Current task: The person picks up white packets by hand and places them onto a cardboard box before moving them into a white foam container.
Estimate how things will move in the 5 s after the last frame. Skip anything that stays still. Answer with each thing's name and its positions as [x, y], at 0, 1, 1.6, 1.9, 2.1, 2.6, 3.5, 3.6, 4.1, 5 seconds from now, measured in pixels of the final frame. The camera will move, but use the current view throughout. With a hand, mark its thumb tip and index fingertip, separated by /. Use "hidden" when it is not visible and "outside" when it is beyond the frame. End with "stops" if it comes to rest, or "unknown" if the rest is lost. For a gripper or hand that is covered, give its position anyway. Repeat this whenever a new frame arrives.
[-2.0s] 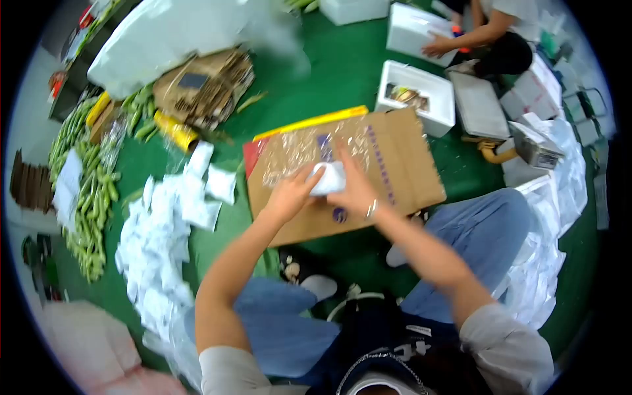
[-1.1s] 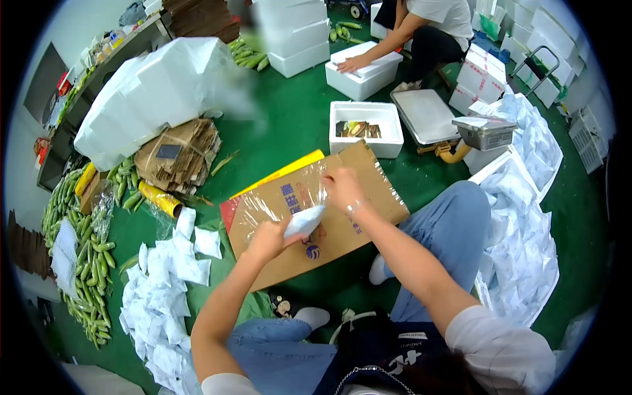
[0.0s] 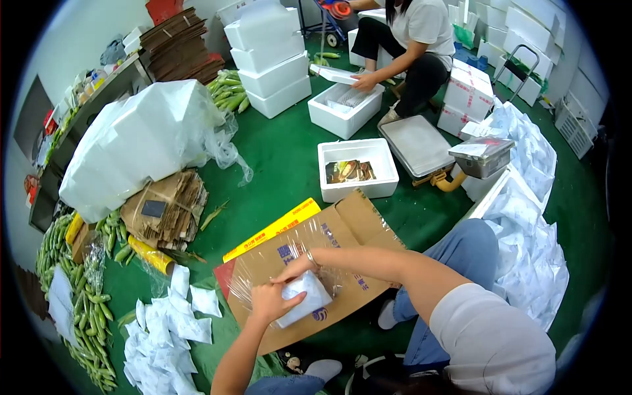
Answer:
white packet: [304, 298] [295, 367] [310, 370] [330, 376] [291, 394] hidden hidden hidden hidden hidden
white packet: [197, 330] [197, 330] [197, 330] [197, 330] [197, 330] [197, 330] [201, 330] [198, 331] [294, 277] [290, 283]
left hand: [302, 294]/[286, 286] [289, 349]/[316, 344] [313, 354]/[327, 351] [326, 376]/[324, 365] outside/[282, 382] unknown
right hand: [268, 279]/[274, 292] [269, 341]/[272, 335] outside [299, 366]/[298, 354] [264, 390]/[249, 377] [265, 346]/[263, 343] [284, 315]/[284, 311] [287, 310]/[285, 302] [307, 284]/[288, 249] [305, 295]/[289, 264]

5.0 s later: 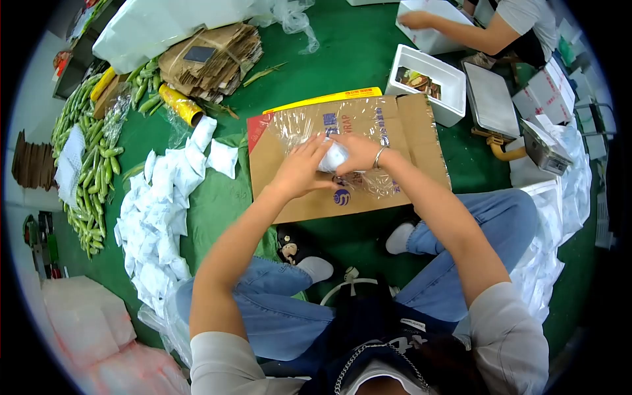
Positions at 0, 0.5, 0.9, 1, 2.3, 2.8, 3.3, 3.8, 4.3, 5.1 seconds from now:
white packet: [333, 156] [350, 162] [328, 219] [331, 221] [299, 259] [157, 366] outside hidden hidden hidden
printed cardboard box: [348, 158] [348, 158] [348, 158] [348, 158] [348, 158] [348, 158] [348, 158] [347, 146] [338, 167] [323, 187]
left hand: [331, 171]/[333, 139] [337, 181]/[335, 147] [328, 189]/[325, 194] [329, 195]/[328, 199] [304, 232]/[331, 240] [163, 296]/[164, 282] outside [194, 324]/[190, 322] [212, 248]/[211, 246] [234, 138]/[231, 135]
right hand: [339, 178]/[335, 138] [397, 137]/[396, 135] [355, 225]/[346, 197] [358, 220]/[349, 192] [298, 200]/[289, 216] [194, 339]/[145, 316] [249, 157]/[248, 146] [413, 94]/[418, 105] [384, 111]/[373, 126] [374, 83]/[366, 94]

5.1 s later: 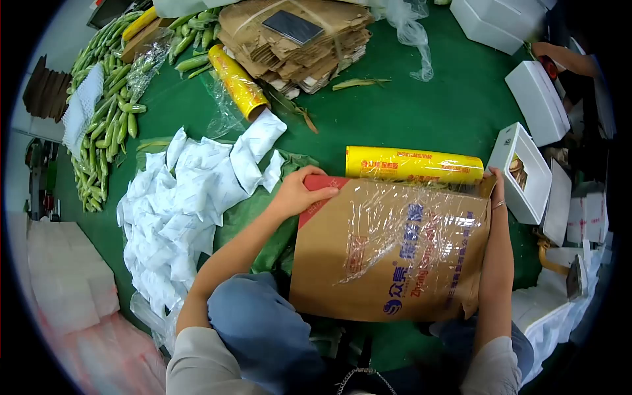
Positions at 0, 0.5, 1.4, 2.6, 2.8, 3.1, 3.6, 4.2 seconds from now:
white packet: [262, 134] [262, 134] [250, 146] [381, 313] [391, 312] [393, 308] [391, 321] [384, 245]
white packet: hidden hidden [209, 256] [219, 279] stops
green woven sack: [252, 219] [252, 219] [266, 232] [247, 240] stops
left hand: [333, 194]/[322, 179] [278, 190]/[278, 186] [236, 250]/[240, 234] [193, 283]/[182, 265] [196, 307]/[189, 299] [272, 369]/[274, 372] [214, 350]/[218, 351] [322, 289]/[308, 278]
right hand: [491, 165]/[477, 170] [466, 168]/[458, 173] [256, 141]/[237, 131] [396, 344]/[397, 313] [403, 348]/[417, 315] [414, 334]/[416, 301] [412, 346]/[411, 316] [388, 286]/[423, 249]

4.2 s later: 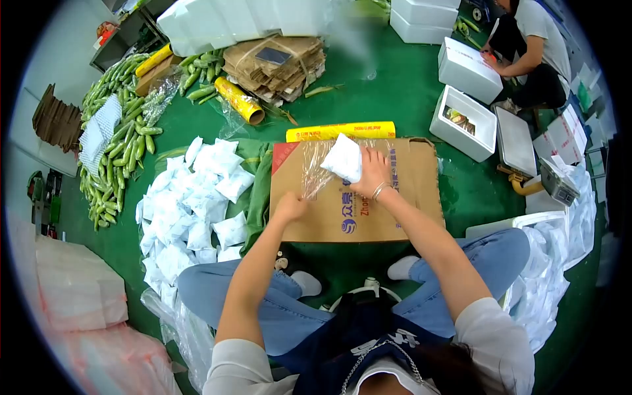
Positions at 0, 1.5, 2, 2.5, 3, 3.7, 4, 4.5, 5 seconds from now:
white packet: [344, 159] [333, 188] [336, 192] [332, 189] [355, 210] [343, 210] [351, 190] [334, 314] [283, 236]
left hand: [309, 203]/[299, 203] [322, 205]/[337, 173] [317, 205]/[335, 179] [315, 204]/[329, 177] [335, 225]/[351, 197] [346, 187]/[341, 173] [359, 188]/[339, 175] [347, 293]/[338, 294] [255, 234]/[242, 225]
right hand: [354, 186]/[365, 148] [344, 197]/[333, 176] [420, 172]/[420, 173] [383, 215]/[390, 193] [395, 181]/[392, 175] [367, 227]/[360, 206] [339, 161]/[337, 177] [337, 209]/[335, 185] [291, 233]/[304, 201]

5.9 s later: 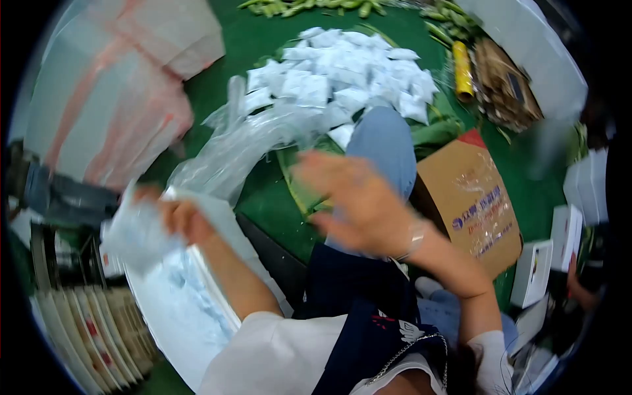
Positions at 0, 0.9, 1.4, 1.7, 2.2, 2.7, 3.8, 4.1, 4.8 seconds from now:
white packet: [343, 136] [346, 136] [489, 152] [507, 190] [481, 197] [498, 206] [481, 222] [466, 222] [382, 266]
left hand: [157, 244]/[151, 203] [365, 140]/[332, 133] [482, 150]/[513, 141] [493, 186]/[503, 165] [496, 178]/[496, 182] [493, 197]/[509, 192] [485, 226]/[493, 207] [496, 220]/[493, 215] [429, 275]/[407, 278]
right hand: [333, 211]/[319, 163] [464, 236]/[466, 234] [501, 201]/[531, 179] [501, 209]/[525, 201] [479, 216]/[505, 202] [485, 234]/[495, 236] [497, 213]/[484, 207] [496, 199]/[478, 197] [467, 212]/[473, 200]

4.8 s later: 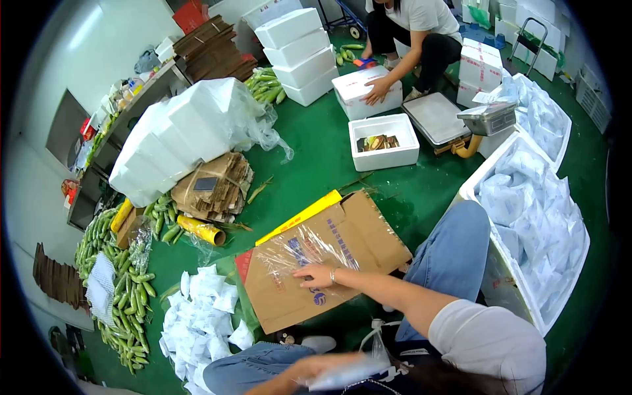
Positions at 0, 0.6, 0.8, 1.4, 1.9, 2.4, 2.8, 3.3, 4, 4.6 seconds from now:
white packet: [346, 373] [290, 311] [266, 306] [287, 360] hidden hidden hidden hidden hidden hidden
white packet: [241, 336] [241, 336] [241, 336] [241, 336] [241, 336] [241, 336] [241, 336] [248, 331] [235, 275] [294, 241]
left hand: [350, 344]/[358, 354] [254, 319]/[278, 306] [250, 316]/[255, 306] [272, 352]/[278, 333] [218, 393]/outside outside unknown
right hand: [301, 285]/[292, 273] [283, 271]/[286, 277] [272, 310]/[280, 277] [272, 353]/[279, 348] [247, 330]/[241, 320] [258, 284]/[257, 284] [267, 287]/[266, 288] [330, 302]/[331, 300] [258, 317]/[251, 267] [304, 260]/[309, 225]

